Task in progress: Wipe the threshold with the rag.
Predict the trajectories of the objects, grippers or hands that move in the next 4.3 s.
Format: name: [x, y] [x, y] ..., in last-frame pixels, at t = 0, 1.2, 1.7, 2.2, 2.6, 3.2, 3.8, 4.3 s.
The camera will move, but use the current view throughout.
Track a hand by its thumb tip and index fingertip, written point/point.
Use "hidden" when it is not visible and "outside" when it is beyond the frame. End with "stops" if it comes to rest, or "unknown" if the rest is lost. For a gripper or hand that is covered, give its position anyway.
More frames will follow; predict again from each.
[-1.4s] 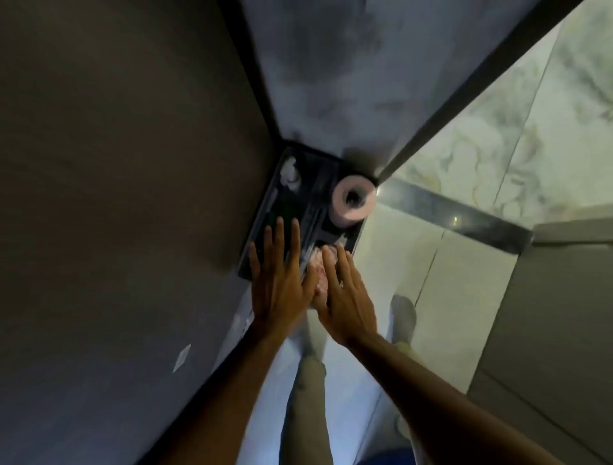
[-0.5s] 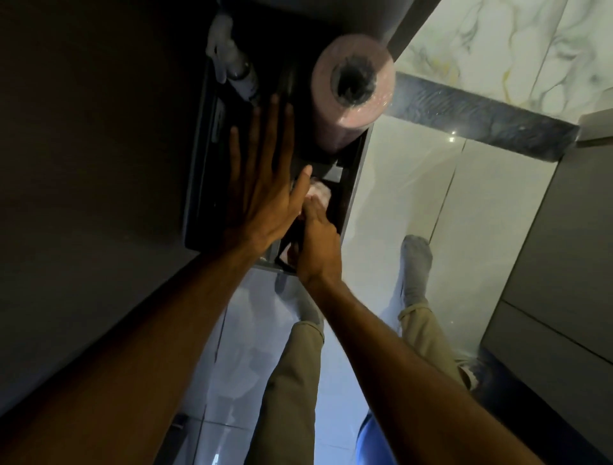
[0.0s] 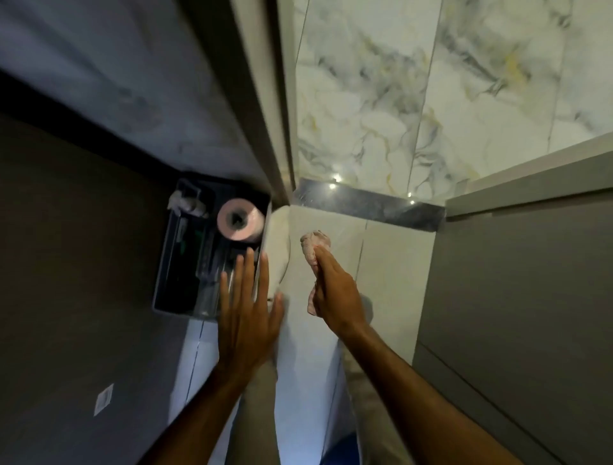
pink and white rag: [316, 263] [329, 196] [327, 197] [318, 190] [310, 201] [317, 187] [336, 210] [354, 205]
left hand: [277, 292]/[256, 259] [322, 237]/[315, 223] [316, 234]/[307, 221] [312, 238]/[300, 227] [311, 239]/[299, 228] [316, 238]/[304, 224] [323, 238]/[316, 223] [332, 236]/[327, 220]
right hand: [316, 278]/[311, 249] [325, 208]/[329, 195] [323, 205]/[326, 190] [313, 200]/[317, 184] [311, 213]/[308, 197] [313, 198]/[316, 183] [335, 222]/[335, 207] [351, 212]/[357, 198]

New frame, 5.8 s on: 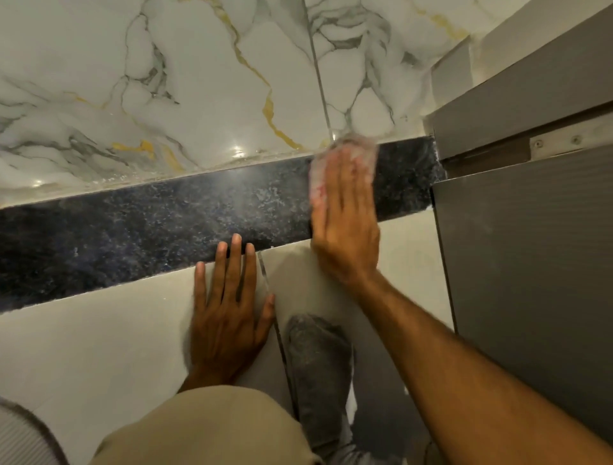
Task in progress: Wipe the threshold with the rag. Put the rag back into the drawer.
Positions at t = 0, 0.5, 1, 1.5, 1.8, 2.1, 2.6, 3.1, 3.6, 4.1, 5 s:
pink and white rag: [343, 172] [359, 184] [399, 213] [338, 206] [260, 156] [284, 169] [136, 196] [58, 220] [42, 230] [186, 266] hidden
left hand: [264, 291]/[241, 248] [266, 291]/[241, 248] [267, 292]/[242, 248] [268, 292]/[245, 249] [256, 298]/[227, 255] [217, 320]/[183, 281] [164, 354]/[116, 328] [144, 370]/[80, 359] [134, 372]/[72, 366] [105, 412]/[37, 375] unknown
right hand: [325, 196]/[343, 157] [348, 215]/[371, 182] [370, 231]/[403, 205] [325, 226]/[341, 184] [244, 189]/[254, 142] [244, 190]/[262, 143] [129, 235]/[124, 178] [47, 264]/[20, 209] [42, 272]/[20, 213] [192, 312]/[182, 235] unknown

